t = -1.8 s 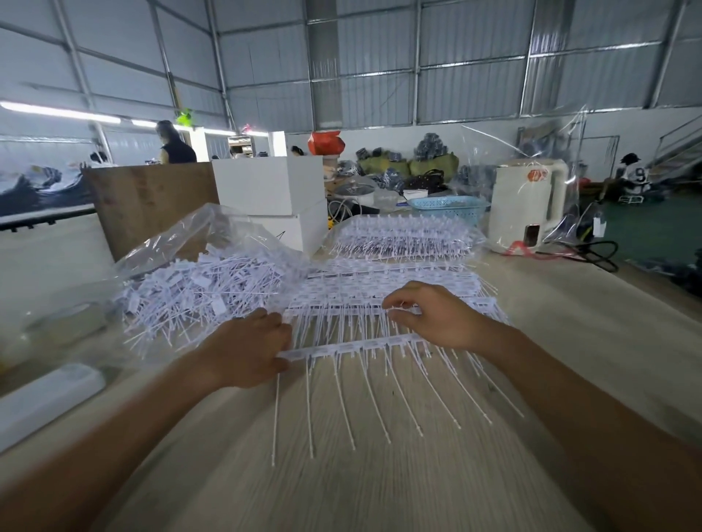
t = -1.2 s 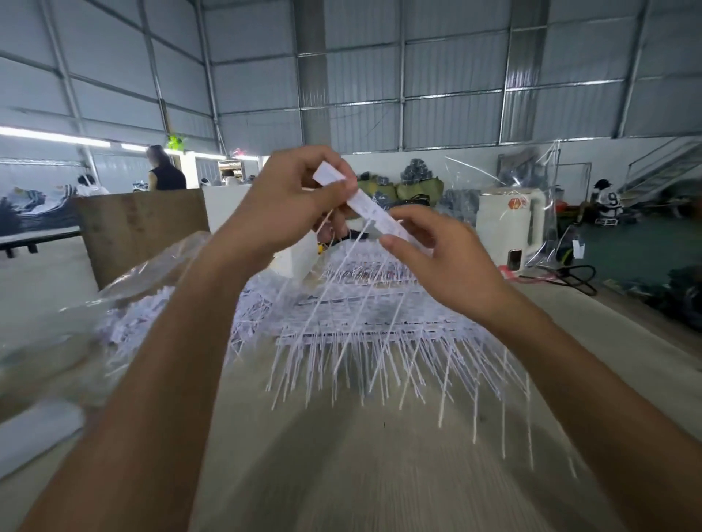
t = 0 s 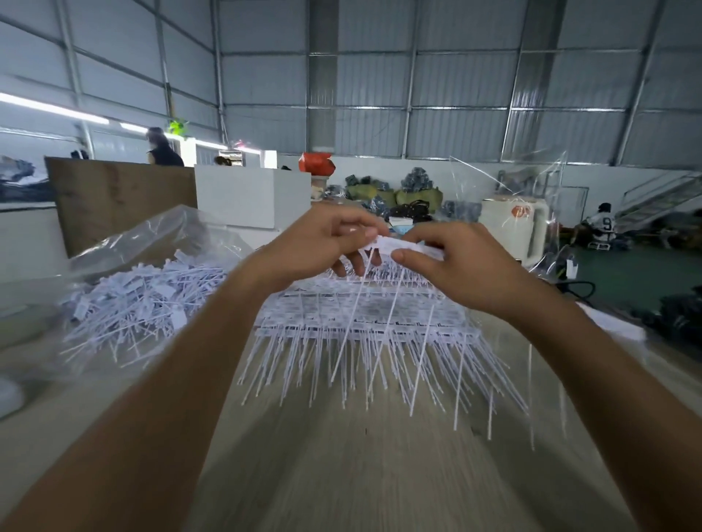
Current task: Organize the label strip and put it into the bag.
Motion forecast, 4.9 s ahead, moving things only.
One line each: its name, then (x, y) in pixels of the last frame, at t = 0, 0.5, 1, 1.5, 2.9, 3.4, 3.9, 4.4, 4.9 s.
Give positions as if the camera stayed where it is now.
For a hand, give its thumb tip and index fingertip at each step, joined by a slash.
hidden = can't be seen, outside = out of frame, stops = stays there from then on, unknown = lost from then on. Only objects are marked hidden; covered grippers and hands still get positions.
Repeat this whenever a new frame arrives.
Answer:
white plastic label strip: (422, 251) (520, 255) (405, 260) (399, 286) (414, 241) (435, 259) (553, 290) (408, 261) (406, 261)
left hand: (375, 234)/(386, 237) (378, 239)/(372, 253) (371, 234)/(359, 245) (386, 249)/(376, 265) (382, 214)/(401, 224) (423, 223)/(407, 253) (399, 233)/(390, 265) (382, 226)/(380, 224) (385, 225)/(380, 198)
right hand: (394, 251)/(396, 253) (398, 250)/(401, 253) (393, 262)/(394, 264) (404, 286)/(393, 282) (424, 237)/(416, 249) (414, 263)/(418, 273) (404, 266)/(413, 271) (405, 272)/(403, 260) (405, 268)/(395, 269)

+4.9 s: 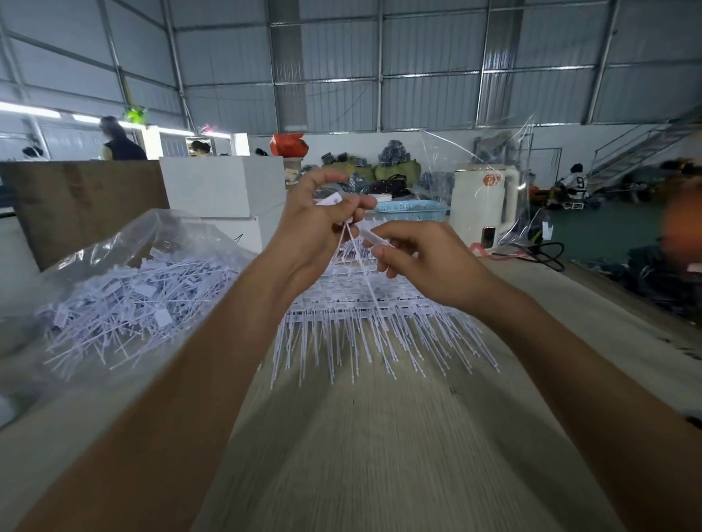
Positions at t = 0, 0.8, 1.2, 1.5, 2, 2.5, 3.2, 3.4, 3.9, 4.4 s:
white plastic label strip: (376, 239) (387, 232) (393, 228) (381, 258) (447, 352) (446, 369) (495, 361) (496, 366) (469, 361) (482, 382)
bunch of white label ties: (332, 204) (352, 184) (358, 181) (332, 178) (354, 320) (340, 305) (332, 314) (341, 314) (345, 312) (295, 279)
left hand: (353, 207)/(347, 180) (385, 183)/(373, 153) (386, 185)/(413, 212) (344, 186)/(362, 210) (379, 326)/(376, 359) (378, 334)/(373, 330) (366, 319)/(354, 356) (372, 313)/(366, 348) (367, 316)/(372, 332) (332, 290)/(333, 276)
right hand: (376, 247)/(367, 248) (373, 236)/(366, 253) (375, 240)/(368, 245) (368, 282)/(375, 252) (399, 348)/(387, 334) (393, 354)/(390, 360) (400, 347)/(393, 348) (400, 346)/(397, 350) (408, 341)/(406, 335) (404, 362)/(389, 333)

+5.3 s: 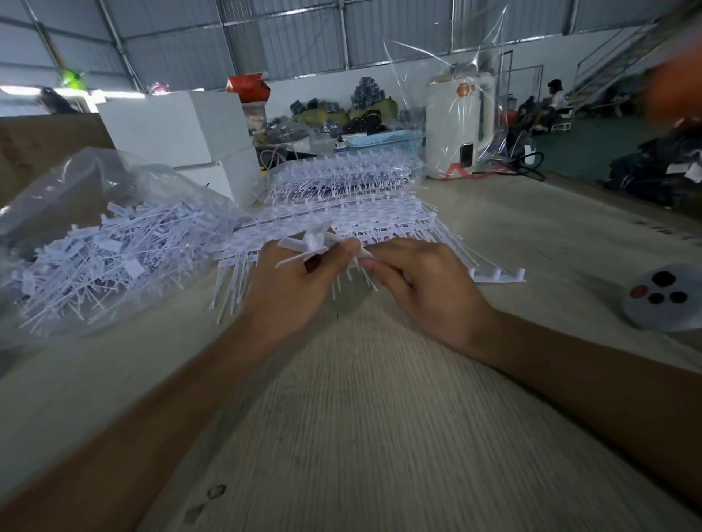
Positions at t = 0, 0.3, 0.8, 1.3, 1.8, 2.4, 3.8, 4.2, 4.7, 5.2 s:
white plastic label strip: (450, 270) (483, 243) (391, 189) (391, 195) (382, 206) (374, 216) (392, 187) (389, 183) stops
bunch of white label ties: (309, 246) (312, 232) (269, 205) (268, 197) (259, 185) (273, 193) (262, 195) (276, 212) (280, 221) (281, 190)
left hand: (353, 236)/(359, 253) (347, 211)/(346, 245) (296, 178)/(325, 227) (292, 177)/(304, 223) (327, 197)/(324, 186) (309, 183)/(316, 194) (286, 194)/(309, 203) (317, 202)/(343, 222) (317, 208)/(321, 259) (316, 192)/(334, 211)
right hand: (370, 256)/(374, 269) (391, 232)/(369, 205) (403, 197)/(380, 159) (404, 195)/(400, 192) (396, 206)/(389, 203) (380, 216)/(391, 221) (402, 184)/(410, 189) (400, 179)/(405, 184) (402, 179)/(405, 183) (405, 179)/(408, 184)

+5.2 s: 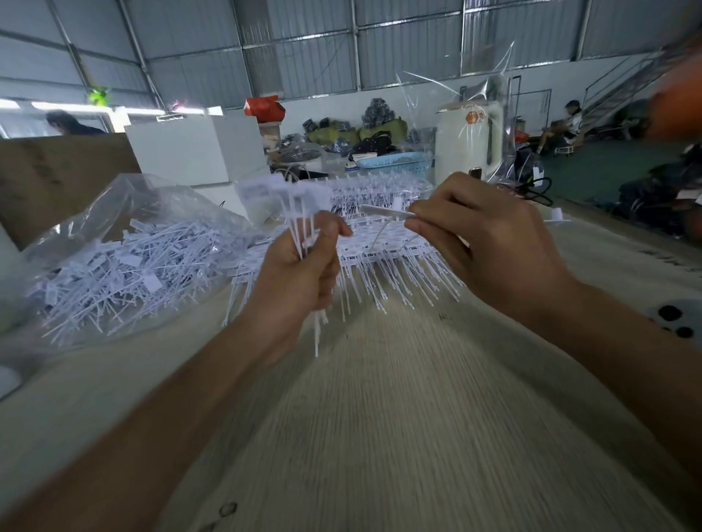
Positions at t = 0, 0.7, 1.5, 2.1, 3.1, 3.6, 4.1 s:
white plastic label strip: (404, 214) (430, 225) (505, 202) (476, 219) (396, 236) (391, 222) (461, 165)
bunch of white label ties: (298, 219) (314, 202) (315, 199) (319, 248) (319, 206) (304, 202) (310, 195)
left hand: (331, 222)/(348, 239) (362, 212)/(366, 240) (350, 204)/(334, 255) (357, 251)/(359, 290) (373, 218)/(376, 218) (358, 198)/(354, 236) (353, 199)/(353, 251)
right hand: (417, 213)/(419, 216) (384, 231)/(388, 235) (463, 168)/(465, 172) (430, 197)/(427, 196) (390, 240)/(383, 240) (415, 224)/(402, 227) (483, 170)/(473, 181)

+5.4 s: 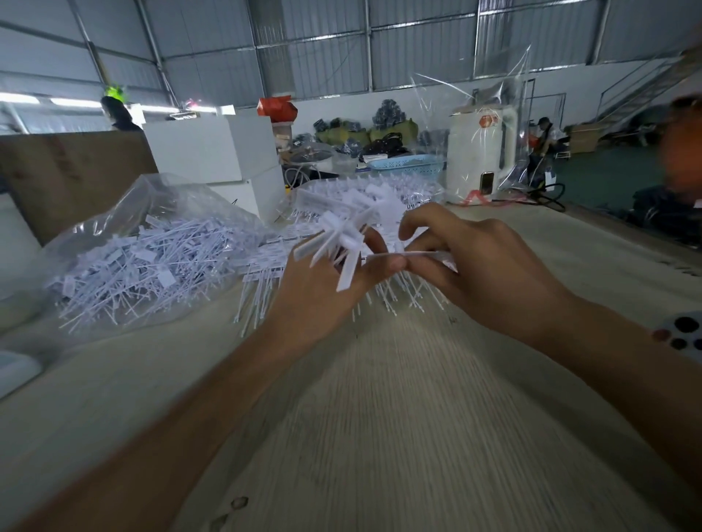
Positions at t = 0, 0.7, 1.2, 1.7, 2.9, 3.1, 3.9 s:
white plastic label strip: (422, 255) (398, 238) (437, 222) (439, 223) (396, 245) (434, 233) (411, 246)
bunch of white label ties: (346, 228) (326, 211) (330, 213) (314, 227) (322, 211) (333, 212) (325, 219)
left hand: (391, 257)/(377, 263) (370, 214)/(367, 261) (381, 218)/(380, 252) (361, 215)/(365, 256) (364, 219)/(345, 267) (374, 216)/(383, 253) (362, 220)/(369, 260)
right hand: (399, 260)/(401, 234) (428, 236)/(424, 255) (450, 226)/(428, 224) (424, 223)/(416, 196) (428, 245)/(419, 253) (443, 236)/(424, 238) (396, 254)/(395, 238)

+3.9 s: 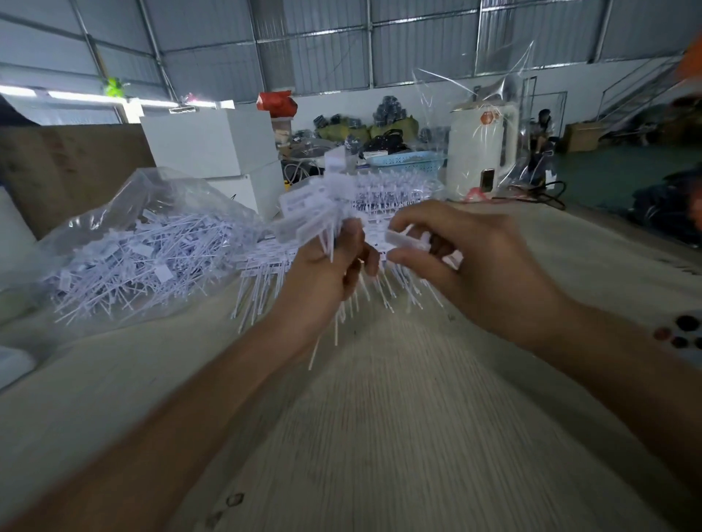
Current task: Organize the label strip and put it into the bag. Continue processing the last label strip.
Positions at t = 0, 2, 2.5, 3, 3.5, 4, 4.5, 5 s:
white plastic label strip: hidden hidden hidden (364, 225) (381, 210) (393, 212) (400, 226) (401, 220)
right hand: (396, 249)/(395, 234) (439, 287)/(444, 265) (482, 284)/(476, 281) (483, 259)/(474, 252) (471, 253)/(467, 254) (461, 223)/(451, 249) (453, 230)/(440, 240) (475, 219)/(446, 218)

